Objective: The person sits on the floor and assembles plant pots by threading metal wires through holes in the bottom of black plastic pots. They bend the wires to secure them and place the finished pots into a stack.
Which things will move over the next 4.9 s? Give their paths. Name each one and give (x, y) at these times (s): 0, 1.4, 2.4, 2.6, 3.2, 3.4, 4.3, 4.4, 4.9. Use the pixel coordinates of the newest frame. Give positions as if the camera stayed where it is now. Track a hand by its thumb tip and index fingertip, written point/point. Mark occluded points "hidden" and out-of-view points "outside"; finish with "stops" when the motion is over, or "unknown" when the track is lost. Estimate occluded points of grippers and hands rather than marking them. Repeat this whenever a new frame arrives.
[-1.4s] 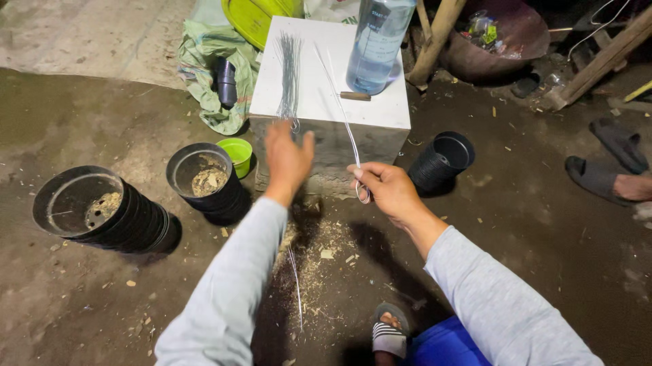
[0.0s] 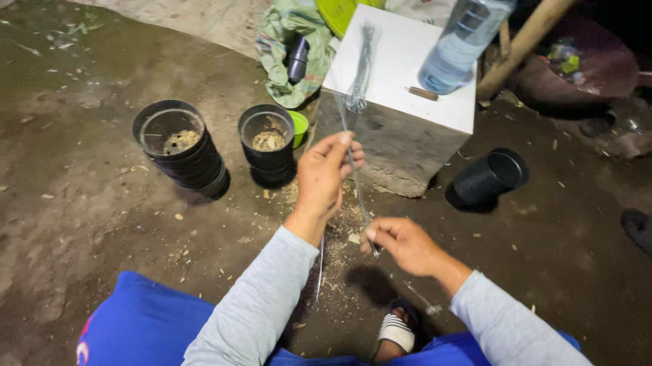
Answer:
thin bunch of looped wires: (356, 178) (338, 207) (336, 207) (336, 207) (356, 247) (347, 247) (350, 232) stops
large bundle of metal wires: (362, 69) (362, 69) (362, 69) (362, 69) (362, 69) (362, 69) (367, 76) (372, 93) (387, 131)
left hand: (345, 139)/(352, 134) (391, 194)/(393, 189) (396, 206)/(397, 201) (395, 207)/(397, 199) (385, 210)/(392, 202) (369, 210)/(369, 201) (374, 104)/(367, 100) (382, 130)/(377, 119) (386, 177)/(394, 161)
right hand: (368, 231)/(365, 246) (410, 196)/(407, 180) (407, 206)/(407, 196) (406, 205)/(407, 199) (394, 201)/(400, 199) (393, 200)/(407, 177) (411, 200)/(413, 183) (415, 180)/(418, 168) (404, 173)/(403, 173)

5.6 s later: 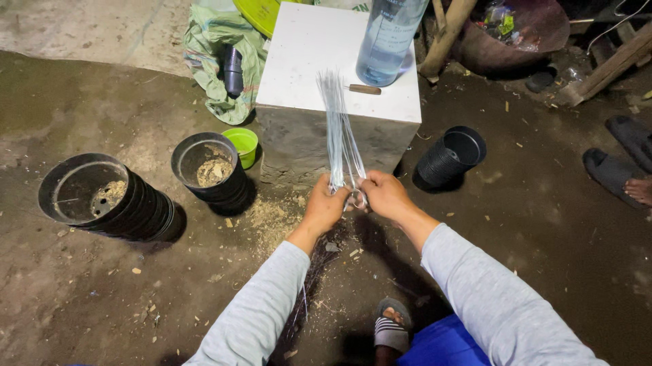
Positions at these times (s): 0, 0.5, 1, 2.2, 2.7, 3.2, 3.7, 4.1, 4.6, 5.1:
large bundle of metal wires: (336, 137) (313, 105) (304, 66) (297, 73) stops
small bunch of looped wires: hidden (345, 144) (364, 143) (321, 176) (322, 185) (316, 186) (284, 182) (311, 172) (298, 185) (277, 235)
left hand: (353, 181)/(349, 174) (340, 142)/(331, 136) (320, 118)/(301, 73) (335, 208)/(330, 191) (334, 222)/(328, 196) (325, 230)/(316, 201) (287, 207)/(298, 203) (238, 194)/(249, 190) (300, 200)/(305, 195) (264, 188)/(275, 191)
right hand: (358, 180)/(354, 188) (364, 185)/(358, 194) (375, 203)/(366, 214) (353, 235)/(336, 236) (342, 243)/(335, 245) (341, 245)/(337, 251) (326, 253)/(323, 259) (336, 234)/(330, 239) (327, 264)/(322, 276) (311, 317)/(312, 326)

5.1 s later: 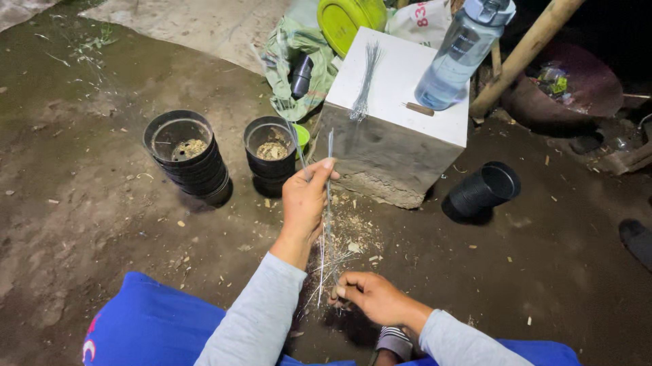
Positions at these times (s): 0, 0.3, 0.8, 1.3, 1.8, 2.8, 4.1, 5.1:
small bunch of looped wires: (327, 208) (339, 197) (376, 204) (381, 206) (378, 206) (409, 212) (346, 194) (341, 185)
left hand: (329, 164)/(336, 169) (363, 184)/(367, 182) (394, 213)/(396, 211) (398, 220)/(400, 219) (398, 218)/(403, 219) (402, 237)/(401, 235) (347, 192)/(360, 185) (344, 187)/(356, 180)
right hand: (337, 290)/(335, 299) (380, 227)/(382, 204) (408, 207)/(414, 179) (413, 210)/(408, 209) (409, 209)/(405, 214) (414, 236)/(413, 233) (367, 228)/(364, 225) (363, 238)/(355, 250)

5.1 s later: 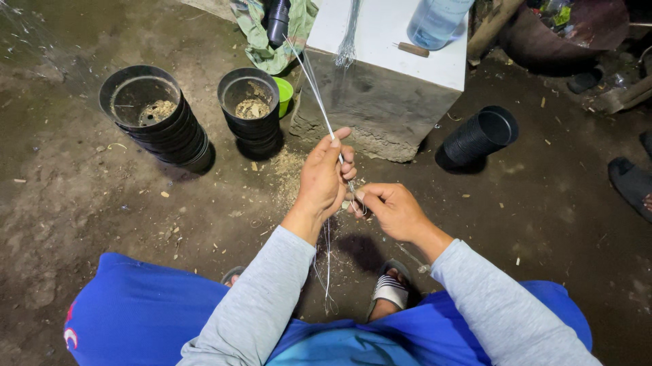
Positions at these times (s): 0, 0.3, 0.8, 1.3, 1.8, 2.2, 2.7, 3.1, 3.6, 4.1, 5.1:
small bunch of looped wires: (332, 137) (330, 138) (327, 130) (299, 147) (325, 175) (346, 193) (347, 196) (342, 201) (332, 209) (364, 205) (394, 171)
left hand: (336, 140)/(349, 130) (333, 140)/(346, 135) (335, 136)/(347, 129) (271, 106)/(282, 93) (342, 133)/(352, 133) (393, 172)/(395, 170) (394, 172)/(396, 168) (394, 178)/(394, 172) (399, 191)/(400, 185) (391, 186)/(392, 180) (355, 202)/(360, 196)
right hand: (360, 193)/(352, 206) (360, 194)/(350, 205) (358, 190)/(355, 197) (349, 217)/(345, 222) (372, 175)/(373, 159) (405, 154)/(404, 160) (404, 159)/(404, 166) (424, 171)/(420, 146) (410, 187)/(408, 181) (402, 186)/(410, 183) (463, 124)/(458, 124)

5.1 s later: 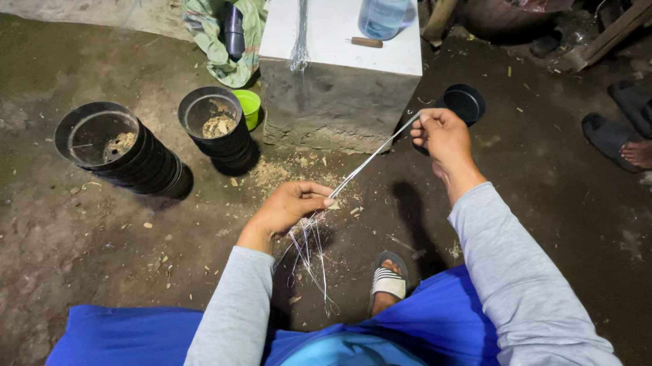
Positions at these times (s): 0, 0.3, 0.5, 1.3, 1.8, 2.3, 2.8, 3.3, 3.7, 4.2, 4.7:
small bunch of looped wires: (362, 166) (349, 192) (359, 180) (404, 118) (391, 146) (342, 189) (352, 194) (353, 197) (345, 192) (303, 184) (337, 190)
left hand: (328, 203)/(333, 196) (323, 196)/(320, 194) (316, 187)/(311, 187) (345, 212)/(351, 180) (343, 175)/(343, 163) (327, 157)/(329, 147) (343, 168)/(344, 156) (341, 171)/(345, 158) (322, 154)/(326, 143) (260, 131)/(263, 122) (313, 148)/(313, 135)
right hand: (421, 109)/(416, 109) (413, 118)/(421, 101) (367, 167)/(368, 153) (394, 127)/(385, 126) (388, 137)/(378, 135) (346, 193)/(338, 193) (356, 177)/(351, 182) (357, 178)/(350, 186) (353, 194)/(346, 191) (349, 215)/(347, 213) (341, 196)/(341, 200)

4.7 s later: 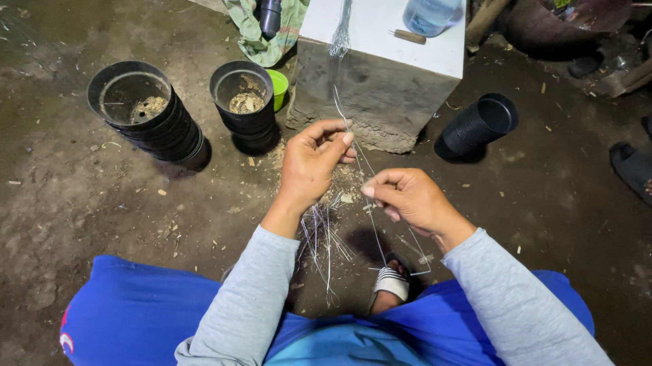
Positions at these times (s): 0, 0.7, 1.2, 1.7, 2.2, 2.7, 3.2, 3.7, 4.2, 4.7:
small bunch of looped wires: (366, 183) (367, 177) (368, 176) (371, 170) (369, 171) (371, 169) (360, 168) (377, 178) (397, 112) (404, 84)
black plastic pot with wood chips: (242, 94) (242, 94) (242, 94) (242, 94) (242, 94) (242, 94) (242, 94) (242, 94) (240, 87) (231, 77)
left hand: (349, 137)/(350, 124) (364, 155)/(367, 137) (370, 172)/(377, 148) (363, 157)/(371, 138) (355, 143)/(361, 124) (346, 140)/(354, 125) (310, 130)/(321, 107) (266, 104)/(276, 91) (249, 102)/(249, 100) (240, 84)/(242, 77)
right hand: (368, 190)/(366, 194) (374, 192)/(371, 199) (376, 193)/(377, 198) (373, 189)/(375, 197) (370, 187)/(373, 196) (377, 189)/(376, 200) (379, 194)/(377, 198) (385, 207)/(380, 210) (384, 181)/(377, 181) (397, 162)/(390, 153)

